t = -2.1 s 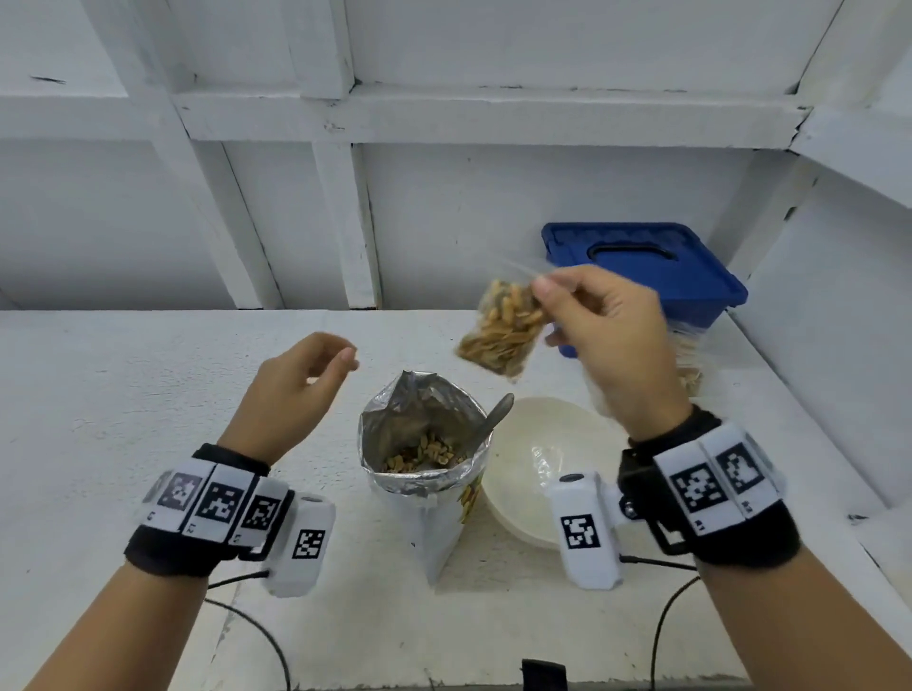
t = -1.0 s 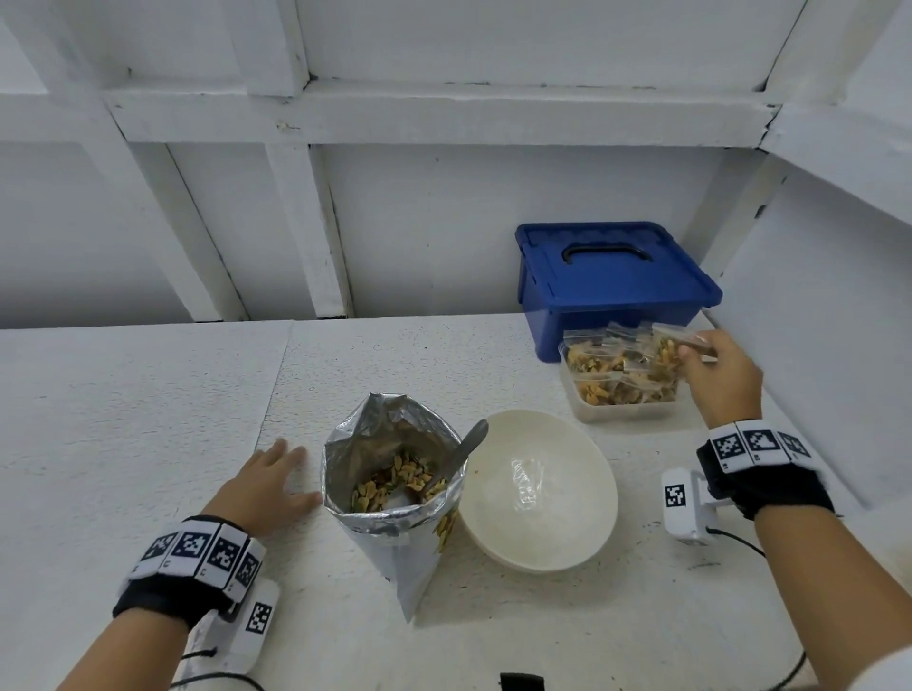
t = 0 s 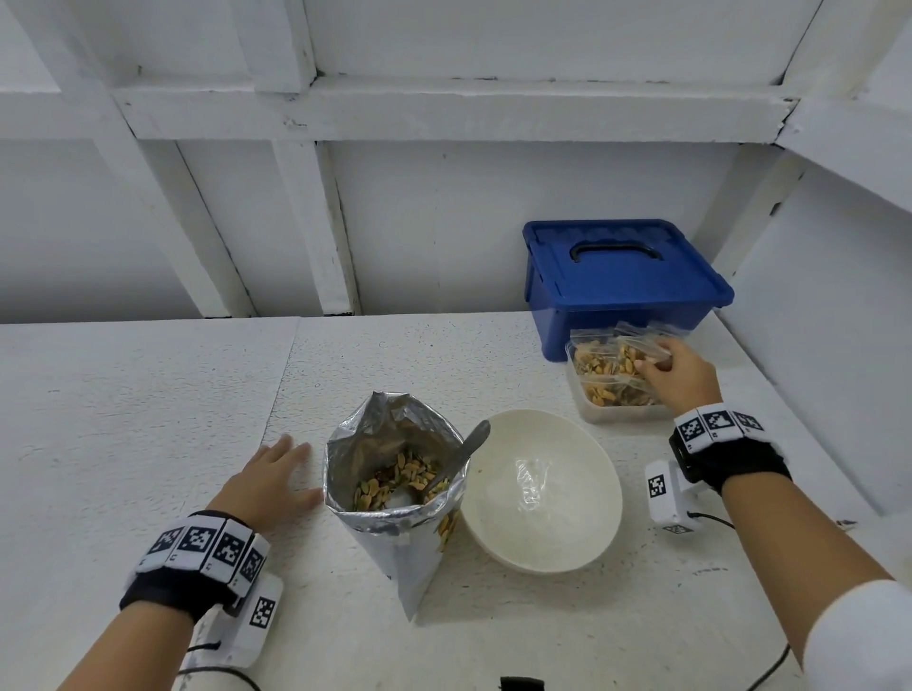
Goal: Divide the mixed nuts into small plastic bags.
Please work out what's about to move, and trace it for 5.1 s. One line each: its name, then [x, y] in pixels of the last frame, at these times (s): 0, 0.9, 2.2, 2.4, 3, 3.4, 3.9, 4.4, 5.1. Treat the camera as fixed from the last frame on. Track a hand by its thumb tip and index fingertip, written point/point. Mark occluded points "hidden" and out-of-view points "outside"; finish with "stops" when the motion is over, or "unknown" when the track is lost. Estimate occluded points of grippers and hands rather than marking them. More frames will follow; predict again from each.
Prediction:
small clear zip bag: hidden hidden [413, 401] [410, 396] [406, 404] [385, 407] [388, 407] [359, 419] [340, 435]
metal spoon: [455, 459] [455, 459] [455, 459] [455, 459] [455, 459] [455, 459] [455, 459] [455, 459] [424, 449]
left hand: [308, 490]/[297, 464] [321, 482]/[304, 464] [373, 377]/[371, 391] [365, 373]/[362, 381] [428, 459]/[408, 348] [420, 447]/[408, 354] [421, 453]/[406, 367] [394, 433]/[392, 392] [374, 455]/[371, 414]
right hand: [639, 363]/[653, 348] [523, 503]/[509, 474] [432, 392]/[437, 385] [452, 373]/[456, 380] [387, 390]/[397, 390] [413, 389]/[401, 389] [407, 378]/[408, 398] [444, 372]/[460, 370] [421, 430]/[426, 437]

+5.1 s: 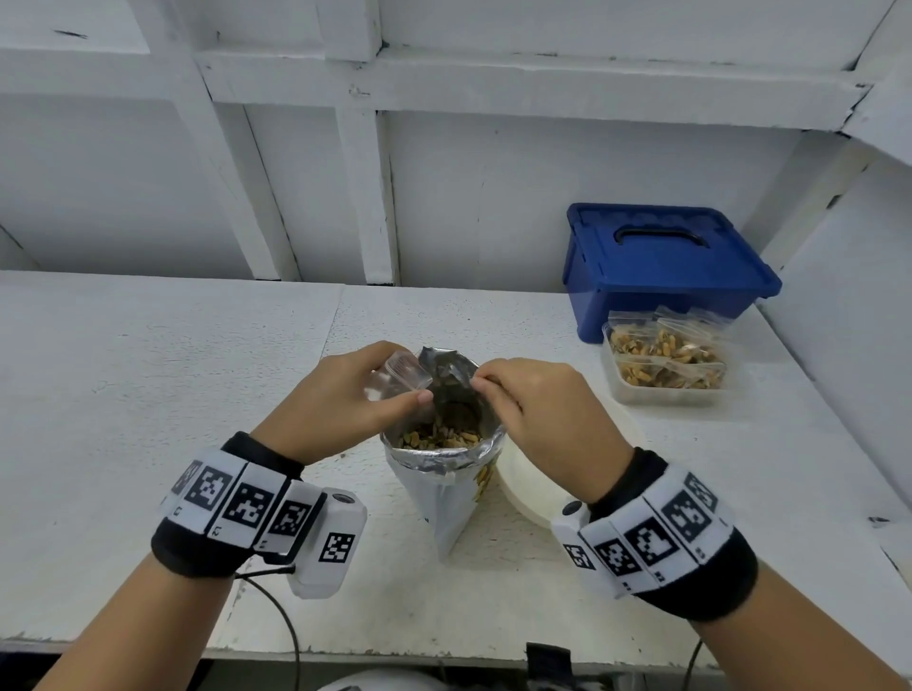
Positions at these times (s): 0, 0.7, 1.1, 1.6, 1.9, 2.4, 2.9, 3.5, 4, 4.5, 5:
small clear zip bag: [398, 378] [401, 382] [400, 380] [394, 395] [403, 393] [420, 383] [388, 382] [392, 385] [394, 384] [383, 382] [401, 390]
metal spoon: [472, 399] [480, 396] [504, 389] [531, 365] [536, 353] [498, 330] [502, 370] [465, 397] [481, 401] [505, 384] [539, 341]
left hand: [431, 396]/[424, 364] [437, 402]/[424, 377] [430, 405]/[429, 359] [413, 435]/[411, 365] [441, 433]/[429, 364] [465, 405]/[439, 356] [424, 390]/[419, 367] [430, 391]/[422, 379] [432, 393]/[423, 380] [422, 398]/[413, 352] [440, 419]/[433, 362]
right hand: [471, 379]/[472, 390] [475, 357]/[471, 378] [539, 325]/[525, 354] [600, 299]/[579, 329] [611, 289]/[588, 316] [541, 259]/[523, 288] [526, 316]/[509, 326] [456, 371]/[456, 392] [495, 339]/[485, 374] [562, 320]/[543, 347] [624, 276]/[593, 304]

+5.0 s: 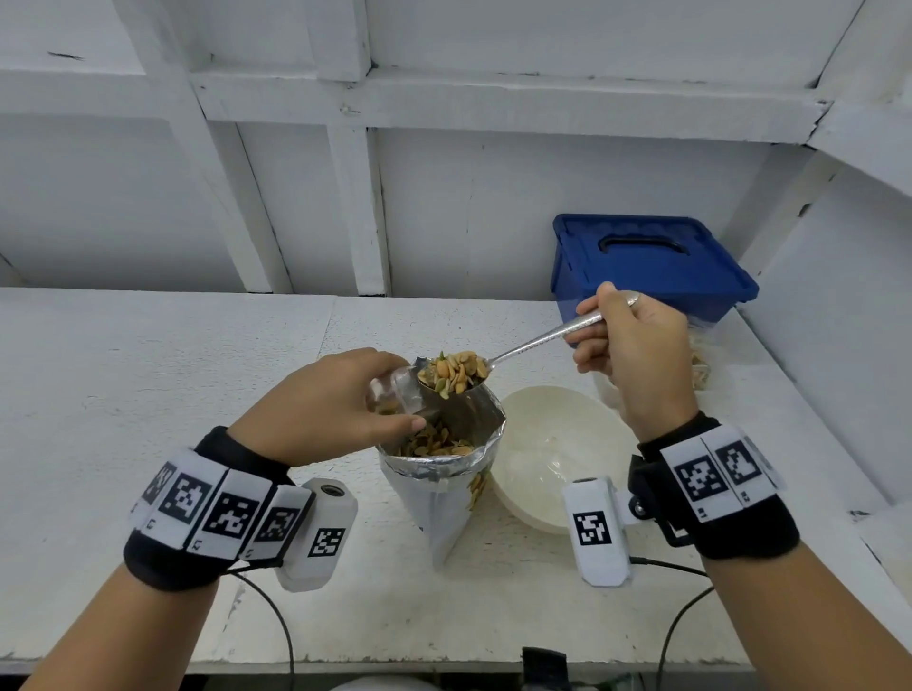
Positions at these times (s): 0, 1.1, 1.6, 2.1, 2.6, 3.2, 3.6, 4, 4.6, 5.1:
small clear zip bag: [395, 395] [366, 381] [378, 388] [383, 389] [374, 384] [407, 387] [413, 386] [385, 377] [368, 341] [445, 334]
metal spoon: [527, 345] [533, 304] [452, 403] [474, 406] [509, 380] [517, 339] [489, 328] [499, 291] [496, 372] [494, 426]
left hand: [433, 421]/[426, 368] [412, 378]/[400, 354] [420, 388]/[408, 375] [423, 392]/[413, 378] [413, 397]/[403, 353] [443, 408]/[437, 359] [456, 408]/[438, 358] [428, 384]/[413, 365] [392, 309]/[380, 302] [440, 320]/[438, 296]
right hand: [606, 282]/[578, 309] [600, 240]/[569, 255] [440, 383]/[445, 395] [486, 341]/[476, 372] [572, 306]/[553, 337] [590, 264]/[564, 296] [537, 249]/[517, 279] [563, 213]/[540, 232] [459, 376]/[469, 379] [438, 353]/[441, 330]

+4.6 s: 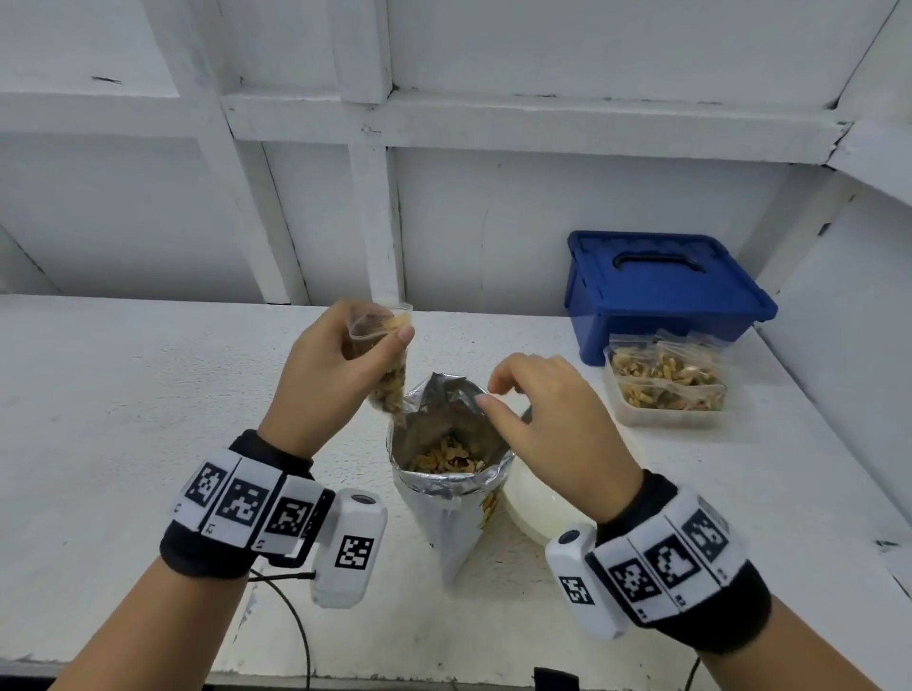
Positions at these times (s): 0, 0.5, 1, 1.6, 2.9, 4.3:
small clear zip bag: [385, 356] [461, 351] [461, 361] [707, 355] [647, 367] [646, 362]
metal spoon: [510, 389] [507, 441] stops
left hand: [409, 326]/[397, 319] [457, 338]/[455, 314] [430, 323]/[445, 327] [354, 445]/[343, 414] [367, 467]/[344, 419] [366, 464]/[346, 426]
right hand: [474, 393]/[484, 396] [454, 370]/[457, 347] [489, 323]/[475, 322] [744, 335]/[729, 331] [637, 366]/[648, 365] [548, 517]/[553, 449]

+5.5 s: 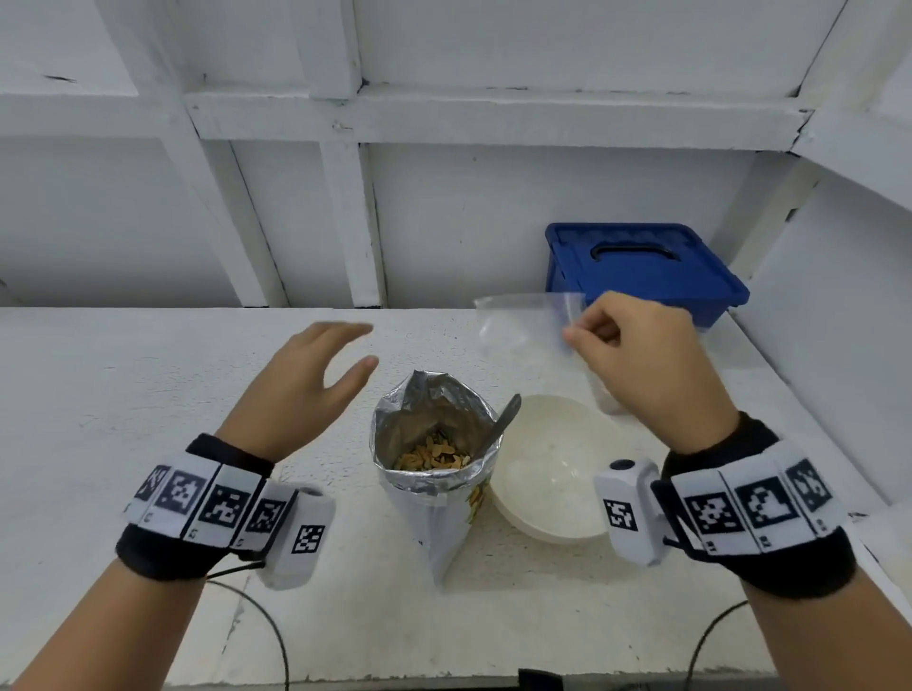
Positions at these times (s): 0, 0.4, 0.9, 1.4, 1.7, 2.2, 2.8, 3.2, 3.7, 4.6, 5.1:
small clear zip bag: [529, 331] [464, 355] [435, 377] [417, 379] [393, 375] [383, 407] [383, 404] [389, 403] [378, 394] [407, 408] [379, 396]
metal spoon: [493, 433] [493, 433] [493, 433] [493, 433] [493, 433] [478, 445] [472, 428] [469, 418] [488, 404] [496, 360] [504, 313]
left hand: [383, 355]/[372, 321] [483, 408]/[470, 306] [474, 402]/[456, 333] [469, 419]/[445, 327] [433, 396]/[418, 350] [413, 430]/[405, 389] [418, 422]/[407, 394] [437, 414]/[410, 399] [412, 421]/[401, 373] [445, 444]/[427, 382] [418, 414]/[400, 371]
right hand: [563, 321]/[575, 333] [447, 356]/[476, 376] [459, 357]/[460, 348] [462, 382]/[412, 403] [470, 352]/[437, 350] [459, 410]/[456, 398] [435, 407]/[439, 410] [461, 369]/[454, 398] [523, 340]/[512, 370] [539, 294]/[523, 325] [553, 236]/[534, 259]

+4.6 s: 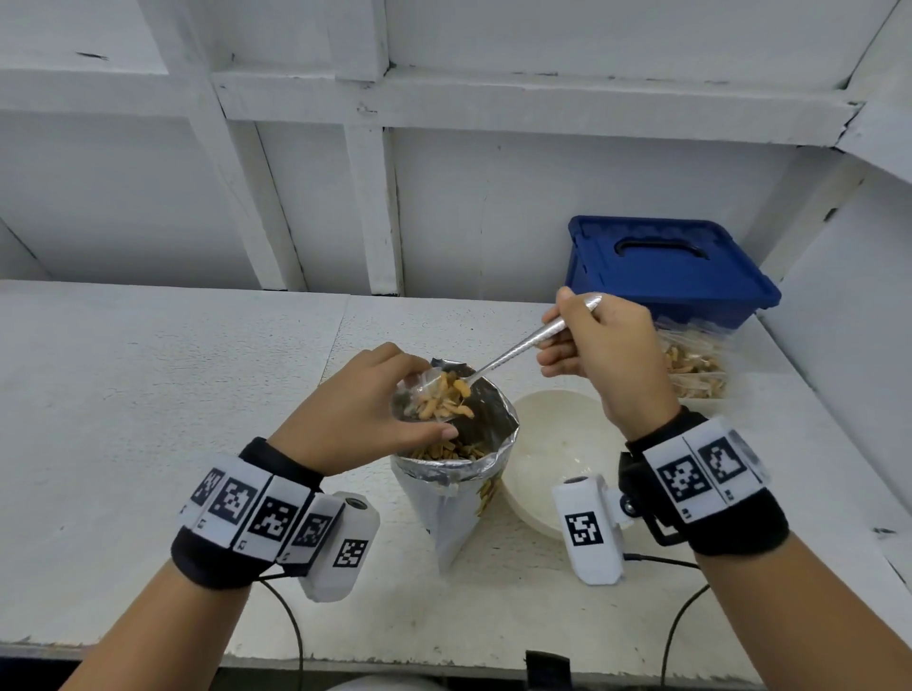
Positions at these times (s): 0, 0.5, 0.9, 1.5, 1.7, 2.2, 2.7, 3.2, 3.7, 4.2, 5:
small clear zip bag: [422, 396] [394, 382] [394, 387] [398, 387] [397, 386] [390, 395] [416, 398] [419, 394] [384, 382] [396, 391] [399, 391]
metal spoon: [513, 352] [524, 303] [468, 393] [474, 406] [488, 402] [522, 379] [534, 351] [490, 332] [507, 361] [461, 406] [504, 396]
left hand: [458, 433]/[443, 371] [432, 402]/[416, 358] [431, 403]/[421, 372] [449, 402]/[422, 379] [446, 395]/[424, 371] [425, 421]/[421, 376] [451, 431]/[442, 372] [460, 418]/[443, 368] [427, 390]/[411, 364] [438, 399]/[423, 388] [439, 406]/[432, 377]
right hand: [562, 286]/[543, 317] [582, 223]/[560, 247] [461, 368]/[456, 368] [474, 351]/[470, 384] [512, 331]/[501, 364] [577, 311]/[560, 340] [597, 288]/[574, 314] [529, 256]/[513, 289] [535, 297]/[525, 315] [447, 383]/[456, 400] [553, 327]/[535, 358]

